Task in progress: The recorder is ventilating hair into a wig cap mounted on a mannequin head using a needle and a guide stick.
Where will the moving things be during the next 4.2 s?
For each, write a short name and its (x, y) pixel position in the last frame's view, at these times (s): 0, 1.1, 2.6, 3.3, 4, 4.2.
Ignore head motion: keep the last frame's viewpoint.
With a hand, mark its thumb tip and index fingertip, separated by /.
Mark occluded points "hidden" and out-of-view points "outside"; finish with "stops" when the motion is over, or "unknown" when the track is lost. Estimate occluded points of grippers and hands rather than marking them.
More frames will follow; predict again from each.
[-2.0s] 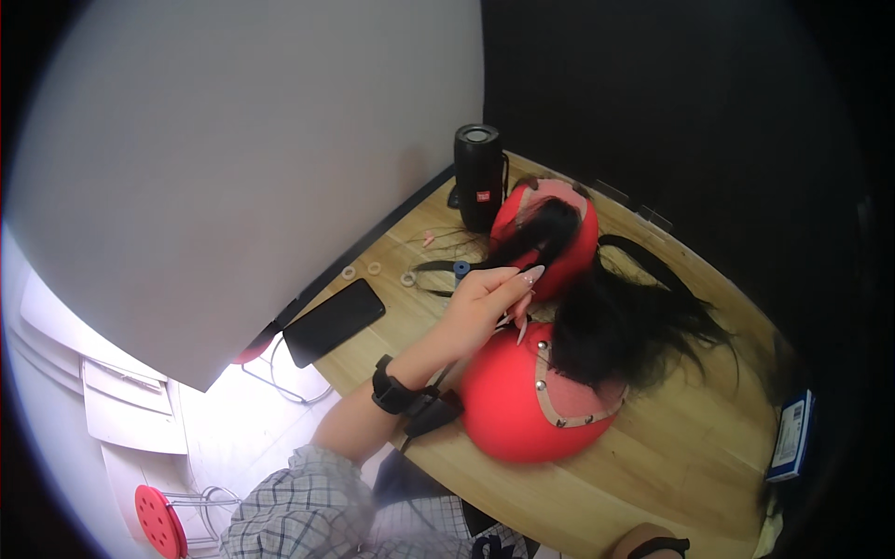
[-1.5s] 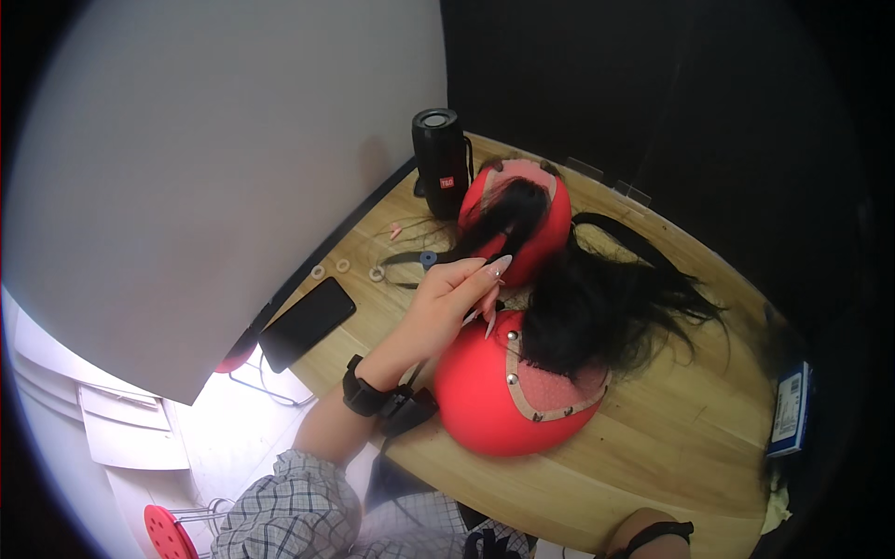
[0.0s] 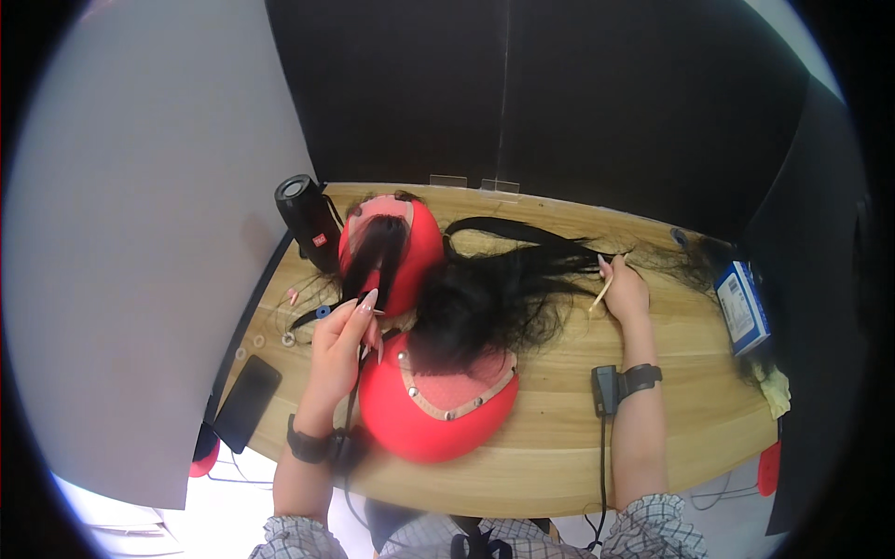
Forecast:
wooden ventilating needle with rubber band: (601, 293) hidden (589, 409) (457, 428) (466, 358) (520, 315)
lock of black hair: (359, 313) (377, 313) (367, 320) (389, 353) (313, 361) (319, 328)
left hand: (364, 303)/(372, 334) (382, 310)/(397, 328) (370, 332)/(383, 366) (402, 374)/(405, 396) (275, 356)/(300, 408) (273, 335)/(302, 380)
right hand: (605, 263)/(615, 274) outside (500, 346)/(494, 299) (431, 381)/(399, 344) (460, 323)/(456, 313) (509, 275)/(507, 269)

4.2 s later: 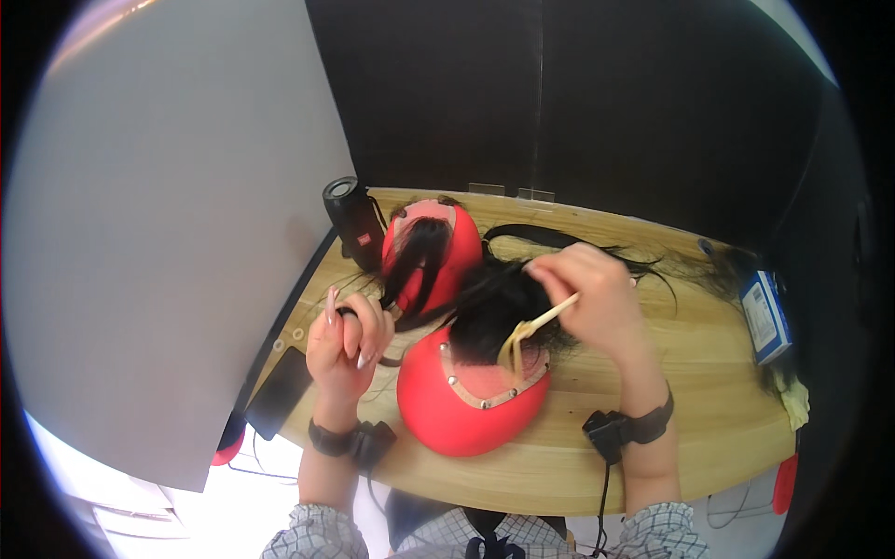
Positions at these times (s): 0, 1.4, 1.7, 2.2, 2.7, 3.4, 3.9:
wooden ventilating needle with rubber band: (554, 312) (493, 355) (498, 349) (480, 340) (497, 322) (496, 354) (498, 341)
lock of black hair: (366, 316) hidden hidden (421, 324) (399, 348) (422, 333) (440, 321)
left hand: (323, 319)/(346, 365) (435, 331)/(438, 368) (433, 335)/(440, 357) (415, 326)/(439, 343) (385, 303)/(406, 335) (423, 333)/(446, 359) (428, 323)/(441, 337)
right hand: (544, 274)/(543, 268) (453, 340)/(438, 323) (453, 336)/(438, 323) (459, 331)/(433, 315) (466, 329)/(437, 298) (456, 349)/(428, 318) (460, 334)/(443, 306)

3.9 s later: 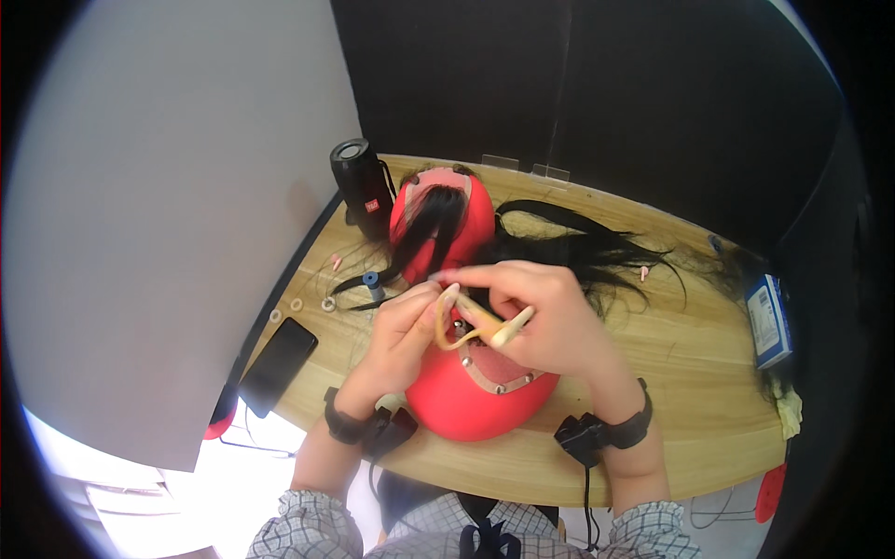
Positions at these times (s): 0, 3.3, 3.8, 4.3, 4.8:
wooden ventilating needle with rubber band: (517, 323) (574, 301) (578, 308) (576, 303) (578, 312)
right hand: (477, 312)/(460, 281) (504, 330)/(507, 333) stops

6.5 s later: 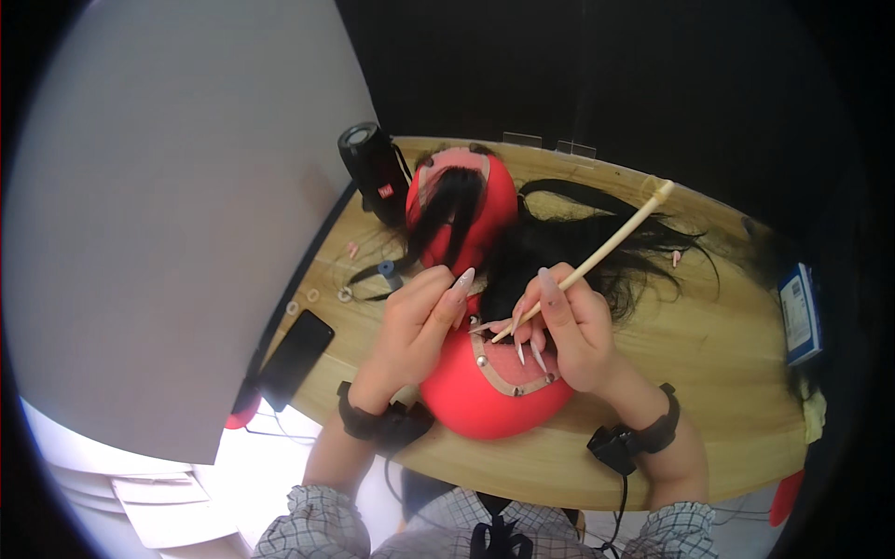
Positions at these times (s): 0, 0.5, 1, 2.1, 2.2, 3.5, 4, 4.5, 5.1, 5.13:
wooden ventilating needle with rubber band: (587, 264) (569, 248) (564, 243) (566, 249) (567, 250) (570, 257) stops
lock of black hair: (456, 284) (460, 338) (472, 345) (468, 399) (468, 398) (463, 394) (450, 403) (449, 404) (448, 414) (448, 414)
left hand: (464, 293)/(460, 307) (463, 348)/(447, 353) (469, 351)/(450, 353) (474, 396)/(446, 424) (468, 395)/(440, 425) (471, 391)/(442, 421) (447, 402)/(420, 434) (449, 394)/(418, 429) stops
right hand: (544, 289)/(525, 305) (532, 276)/(514, 291) (530, 271)/(515, 294) (534, 266)/(517, 289) (536, 269)/(517, 287) (536, 278)/(517, 282) (536, 292)/(509, 265) (542, 278)/(512, 252) (540, 270)/(517, 252) (541, 270)/(518, 252)

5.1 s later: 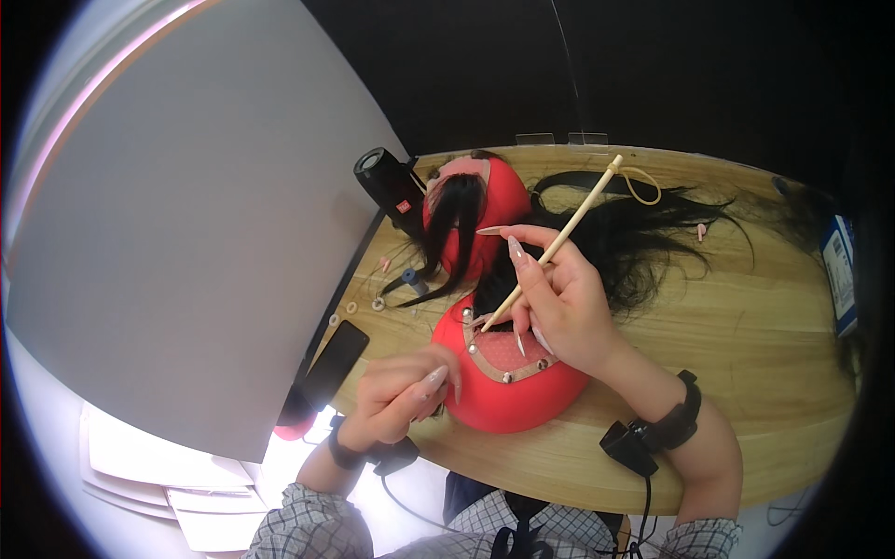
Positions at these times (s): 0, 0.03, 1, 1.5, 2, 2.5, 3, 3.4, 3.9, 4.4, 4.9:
wooden ventilating needle with rubber band: (557, 243) (557, 243) (565, 232) (579, 200) (576, 124) hidden (715, 147) (548, 219) (551, 229) (679, 218) (557, 232)
lock of black hair: (438, 398) (438, 398) (408, 405) (381, 388) (360, 364) (367, 293) (298, 267) (393, 284) (425, 273) (456, 152) (464, 216)
left hand: (429, 373)/(416, 411) (430, 373)/(417, 411) (376, 353)/(384, 394) (331, 322)/(346, 356) (314, 298)/(330, 340) (382, 178)/(422, 228) (253, 173)/(273, 202) (411, 202)/(413, 250) (439, 205)/(450, 247) (371, 163)/(380, 209) (465, 214)/(477, 234)
right hand: (520, 256)/(503, 243) (520, 256)/(504, 243) (517, 257)/(493, 228) (527, 223)/(498, 195) (546, 99)/(493, 80) unknown

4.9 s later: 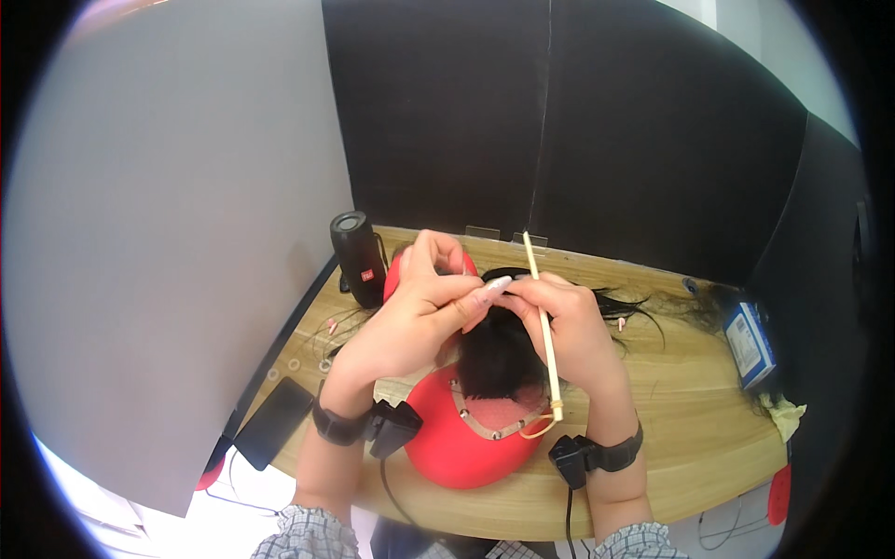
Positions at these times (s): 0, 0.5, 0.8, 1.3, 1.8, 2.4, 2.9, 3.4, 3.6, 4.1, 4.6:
wooden ventilating needle with rubber band: (545, 321) (579, 322) (552, 329) (565, 326) (570, 322) (539, 351) (544, 329) (553, 339) (551, 340) (559, 347) (567, 354)
lock of black hair: (475, 300) (450, 345) (505, 322) (508, 287) (470, 298) (429, 311) (445, 263) (458, 268) (462, 272) (465, 274) (470, 277)
left hand: (491, 301)/(485, 317) (485, 278)/(500, 316) (502, 296)/(526, 317) (506, 289)/(508, 322) (465, 278)/(471, 284) (428, 263)/(411, 283) (446, 274)/(424, 282) (454, 280)/(437, 287) (460, 282)/(442, 290) (461, 286)/(441, 295) (463, 289)/(441, 301)
right hand: (511, 305)/(506, 291) (533, 329)/(529, 265) (514, 322)/(507, 283) (521, 304)/(519, 285) (529, 298)/(520, 272) (494, 367)/(489, 380) (508, 357)/(509, 364) (513, 358)/(504, 368) (512, 360)/(503, 374) (509, 370)/(497, 379) (515, 371)/(504, 379)

